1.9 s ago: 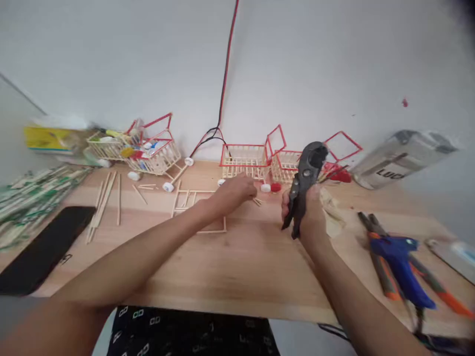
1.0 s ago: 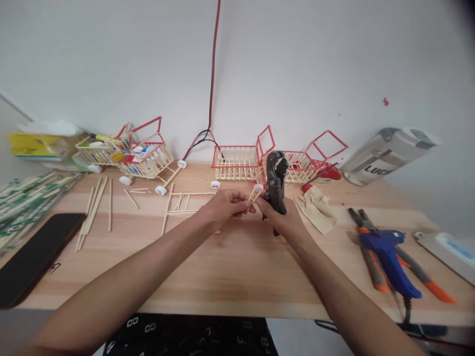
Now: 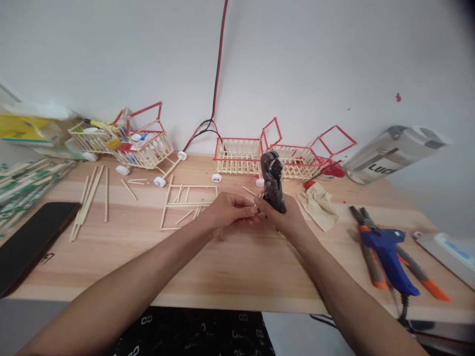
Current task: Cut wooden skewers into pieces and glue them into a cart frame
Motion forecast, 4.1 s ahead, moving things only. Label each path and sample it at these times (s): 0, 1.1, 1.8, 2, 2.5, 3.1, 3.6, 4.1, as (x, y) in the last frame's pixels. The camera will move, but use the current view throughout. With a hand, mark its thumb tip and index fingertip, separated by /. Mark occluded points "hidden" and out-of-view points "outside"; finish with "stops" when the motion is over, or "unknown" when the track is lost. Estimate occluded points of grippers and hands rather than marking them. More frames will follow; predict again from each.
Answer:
black cutting pliers: (272, 183) (273, 182) (285, 213) (284, 213) (283, 217) (279, 217) (278, 217) (276, 212)
short wooden skewer piece: (256, 209) (256, 207) (264, 198) (263, 200) (263, 205) (262, 209) (262, 208) (260, 205)
right hand: (256, 199)/(261, 206) (255, 199)/(259, 207) (289, 219)/(280, 240) (284, 219)/(277, 238) (282, 223)/(287, 246) (279, 227)/(294, 249) (276, 228)/(295, 244) (274, 224)/(291, 238)

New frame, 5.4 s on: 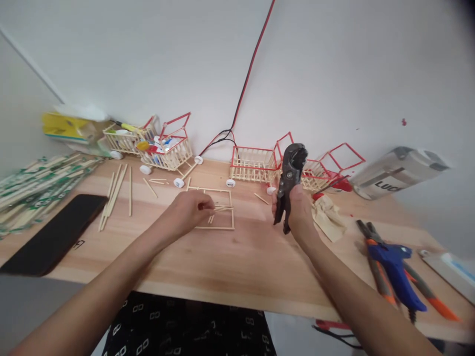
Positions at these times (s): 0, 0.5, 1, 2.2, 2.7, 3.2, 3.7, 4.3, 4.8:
black cutting pliers: (290, 180) (307, 182) (318, 179) (298, 183) (298, 184) (291, 186) (288, 206) (284, 216) (281, 216)
short wooden skewer piece: (220, 207) (237, 198) hidden (274, 204) (273, 204) (271, 204) (259, 198) (259, 206) (259, 209)
short wooden skewer piece: (261, 199) (261, 199) (261, 199) (273, 204) (272, 203) (270, 206) (261, 196) (265, 204) (264, 207)
left hand: (213, 210)/(213, 215) (231, 200)/(232, 203) unknown
right hand: (296, 185)/(273, 202) (315, 185)/(286, 198) (327, 182)/(293, 194) (276, 191)/(277, 202) (276, 191)/(276, 205) (272, 195)/(275, 204) (291, 214)/(282, 230) (284, 222)/(282, 239) (282, 223)/(289, 246)

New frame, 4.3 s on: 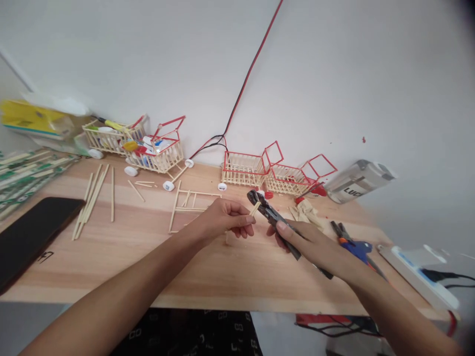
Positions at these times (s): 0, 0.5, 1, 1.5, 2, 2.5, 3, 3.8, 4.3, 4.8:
black cutting pliers: (275, 219) (272, 219) (271, 221) (271, 223) (271, 223) (269, 222) (270, 215) (264, 196) (270, 198) (270, 198)
short wooden skewer piece: (253, 210) (253, 212) (253, 215) (253, 217) (254, 216) (254, 217) (251, 213) (239, 198) (191, 210) (193, 216)
short wooden skewer piece: (256, 208) (255, 211) (255, 214) (255, 216) (256, 216) (256, 217) (254, 215) (242, 199) (191, 214) (193, 220)
left hand: (260, 220)/(253, 228) (260, 223)/(253, 230) (257, 226)/(253, 233) (261, 227)/(254, 234) (261, 226)/(254, 235) (261, 225)/(253, 234) (257, 222)/(250, 230) (246, 207)/(241, 214) (188, 217)/(183, 226) (186, 222)/(185, 231)
right hand: (276, 224)/(272, 240) (274, 225)/(279, 247) (273, 228)/(281, 249) (273, 229)/(282, 251) (272, 231)/(284, 250) (271, 234)/(279, 247) (273, 224)/(285, 244) (271, 191)/(252, 206) (275, 195)/(253, 206) (276, 195)/(256, 202)

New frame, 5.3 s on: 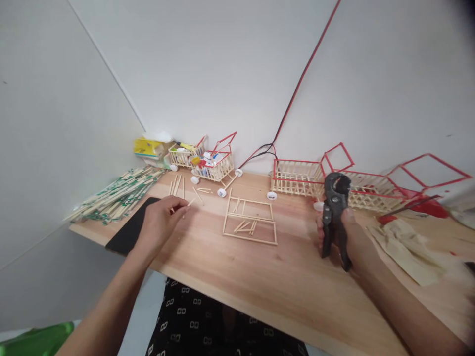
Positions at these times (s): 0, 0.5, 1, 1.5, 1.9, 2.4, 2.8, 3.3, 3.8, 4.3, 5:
short wooden skewer piece: (191, 203) (202, 202) (215, 202) (229, 201) (303, 223) (310, 230) (308, 226) (307, 226) (312, 230) stops
medium wooden skewer piece: (198, 196) (207, 196) (217, 197) (231, 197) (308, 225) (315, 223) (313, 220) (312, 222) (317, 222) stops
left hand: (189, 207)/(187, 209) (194, 195)/(197, 196) (192, 195)/(200, 194) (232, 209)/(227, 210) (317, 232)/(303, 231) (318, 233)/(325, 244) (319, 233)/(317, 243) (320, 233)/(317, 244) (318, 238)/(326, 243) (322, 241)/(329, 243) (317, 235)/(321, 243)
right hand: (343, 208)/(318, 210) (344, 209)/(317, 207) (342, 206)/(317, 207) (319, 217)/(312, 222) (311, 221)/(311, 232) (315, 217)/(318, 232) stops

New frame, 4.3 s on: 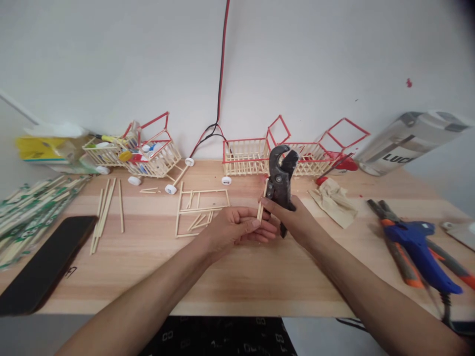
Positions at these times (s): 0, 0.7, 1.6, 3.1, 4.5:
black cutting pliers: (280, 182) (278, 183) (278, 183) (284, 225) (285, 224)
left hand: (266, 222)/(274, 221) (262, 217)/(268, 222) (267, 222)/(270, 220) (261, 223)/(262, 234) (268, 229)/(266, 235)
right hand: (260, 199)/(268, 212) (259, 200)/(265, 212) (259, 199)/(264, 212) (286, 230)/(283, 244) (286, 231)/(291, 250)

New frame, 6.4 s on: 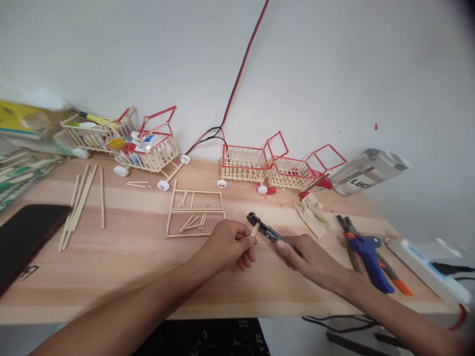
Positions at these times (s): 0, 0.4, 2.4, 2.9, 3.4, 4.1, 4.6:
black cutting pliers: (271, 234) (272, 233) hidden hidden hidden (280, 195) (274, 197)
short wooden skewer piece: (254, 230) (254, 230) (185, 207) (210, 210) (235, 213) (252, 231) (251, 224)
left hand: (258, 241)/(255, 251) (257, 241)/(257, 252) (189, 210)/(193, 210) (213, 225)/(206, 231) (239, 220)/(235, 223) (258, 240)/(251, 231) (256, 229)/(248, 228)

